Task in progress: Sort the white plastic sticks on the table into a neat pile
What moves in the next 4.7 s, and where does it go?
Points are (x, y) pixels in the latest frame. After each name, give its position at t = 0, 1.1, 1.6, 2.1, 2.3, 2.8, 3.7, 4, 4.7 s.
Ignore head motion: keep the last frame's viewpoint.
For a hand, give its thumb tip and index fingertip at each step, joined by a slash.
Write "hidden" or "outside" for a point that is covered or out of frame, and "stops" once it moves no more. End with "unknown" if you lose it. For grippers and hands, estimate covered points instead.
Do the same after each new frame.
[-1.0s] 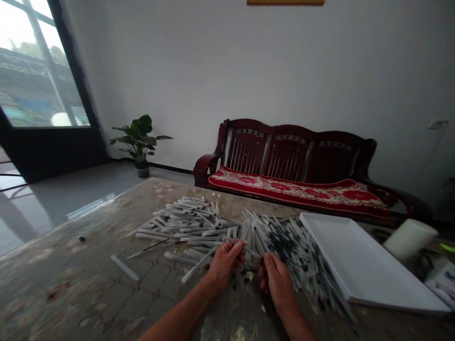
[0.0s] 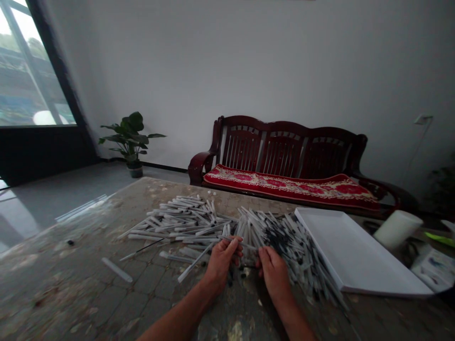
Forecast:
white plastic pen barrel: (235, 242) (236, 242) (235, 242) (235, 241) (236, 243) (225, 241) (213, 232) hidden hidden
thin black pen refill: hidden hidden hidden hidden (252, 248) (266, 244) hidden hidden hidden
left hand: (240, 239)/(240, 242) (241, 239)/(242, 242) (241, 239)/(242, 242) (238, 236)/(238, 243) (239, 237)/(239, 244) (234, 234)/(235, 237) (214, 223)/(220, 220) (226, 246)/(221, 249) (227, 245)/(230, 246)
right hand: (260, 248)/(256, 257) (258, 248)/(255, 253) (259, 246)/(256, 249) (261, 252)/(259, 249) (264, 250)/(258, 244) (287, 247)/(285, 249) (239, 264)/(232, 249) (254, 255)/(247, 246) (251, 265)/(251, 268)

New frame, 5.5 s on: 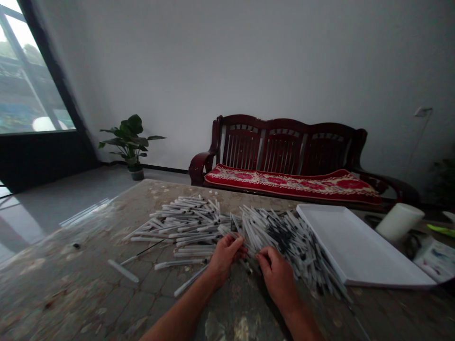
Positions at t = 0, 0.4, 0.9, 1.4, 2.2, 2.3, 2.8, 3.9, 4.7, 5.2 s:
white plastic pen barrel: (240, 245) (239, 241) (238, 241) (238, 240) (238, 240) (238, 240) (238, 242) (229, 236) (244, 247) (232, 241)
left hand: (245, 236)/(242, 240) (246, 237)/(242, 240) (244, 236)/(241, 238) (244, 237)/(241, 238) (245, 235)/(241, 239) (245, 235)/(240, 238) (244, 234)/(240, 239) (239, 231)/(238, 236) (239, 235)/(245, 236) (235, 228)/(236, 232)
right hand: (259, 252)/(259, 260) (264, 247)/(258, 255) (263, 247)/(260, 251) (263, 245)/(259, 244) (262, 249)/(258, 244) (262, 247)/(258, 243) (263, 247)/(258, 246) (296, 243)/(294, 244) (255, 255)/(249, 266) (268, 252)/(264, 249)

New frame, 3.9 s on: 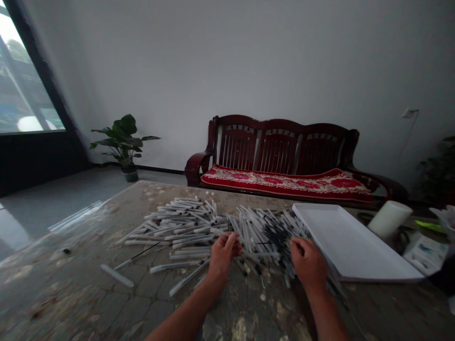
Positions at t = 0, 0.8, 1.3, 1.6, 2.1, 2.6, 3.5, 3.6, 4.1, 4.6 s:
white plastic pen barrel: (226, 237) (241, 248) (229, 241) hidden hidden hidden hidden hidden hidden hidden
white plastic pen barrel: hidden hidden hidden hidden (241, 255) (233, 244) (237, 242) stops
left hand: (236, 232)/(235, 237) (236, 236)/(242, 236) (232, 229)/(233, 233) (232, 226)/(239, 220) (243, 252)/(240, 272) (242, 245)/(242, 248) (243, 241)/(243, 243) stops
right hand: (292, 242)/(290, 243) (252, 255)/(246, 266) (265, 252)/(261, 248) (263, 252)/(260, 241) (249, 263)/(249, 264) (253, 256)/(250, 258) (263, 246)/(260, 259) (262, 246)/(261, 259) (263, 246)/(260, 255) (262, 246)/(261, 247)

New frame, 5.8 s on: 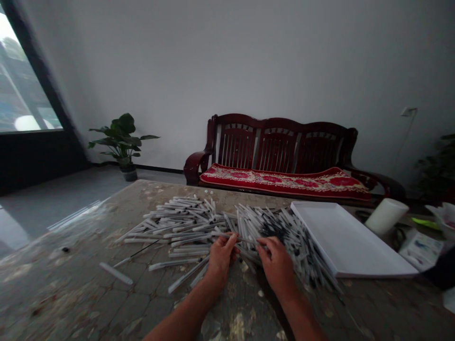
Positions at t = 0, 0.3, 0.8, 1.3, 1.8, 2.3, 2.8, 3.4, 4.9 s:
white plastic pen barrel: (229, 239) (216, 235) (242, 244) (241, 249) (226, 235) hidden hidden hidden hidden
thin black pen refill: (247, 242) (259, 236) hidden hidden hidden hidden hidden hidden hidden
left hand: (238, 233)/(236, 237) (227, 227)/(227, 234) (250, 241)/(248, 247) (229, 227)/(230, 235) (237, 238)/(237, 226) (229, 266)/(236, 268) (236, 234)/(236, 237) stops
right hand: (260, 245)/(257, 243) (277, 239)/(275, 242) (255, 247)/(251, 251) (251, 253)/(249, 265) (255, 254)/(249, 248) (245, 255)/(244, 257) (251, 248)/(249, 252) (257, 245)/(254, 246) (256, 245)/(252, 247)

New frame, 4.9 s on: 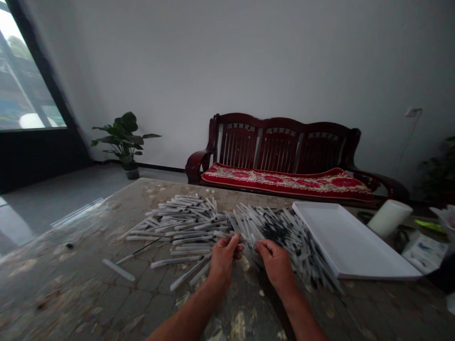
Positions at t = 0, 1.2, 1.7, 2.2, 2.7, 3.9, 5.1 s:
white plastic pen barrel: (233, 240) (219, 232) (241, 243) (237, 246) (242, 250) (242, 249) hidden
left hand: (241, 233)/(240, 238) (233, 228)/(231, 235) (238, 233)/(243, 234) (229, 230)/(232, 235) (234, 229)/(236, 235) (231, 229)/(232, 237) (238, 269)/(240, 270)
right hand: (258, 244)/(254, 246) (294, 237)/(292, 236) (249, 253)/(245, 268) (247, 257)/(246, 265) (245, 252)/(237, 266) (246, 257)/(243, 264) (240, 231)/(240, 230)

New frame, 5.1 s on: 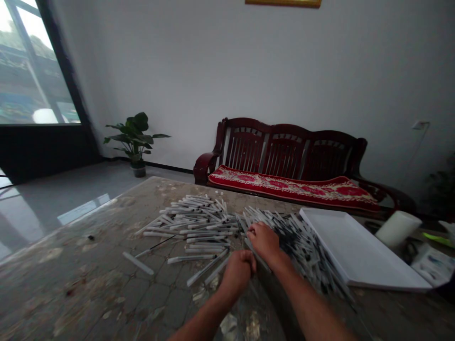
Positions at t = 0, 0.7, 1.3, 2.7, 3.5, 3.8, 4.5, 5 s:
white plastic pen barrel: hidden (264, 233) (254, 248) (252, 244) (252, 243) (251, 243) (242, 239) (244, 241)
left hand: (250, 269)/(253, 270) (254, 258)/(259, 255) (252, 237)/(251, 242) (253, 239)/(250, 241) (253, 240)/(250, 240) (253, 239)/(250, 240) (247, 235)/(246, 239) (251, 237)/(248, 240)
right hand: (250, 233)/(249, 232) (263, 229)/(261, 235) (268, 248)/(266, 265) (272, 247)/(267, 257) (271, 245)/(267, 256) (273, 244)/(267, 252) (272, 246)/(270, 248) (267, 249)/(265, 248)

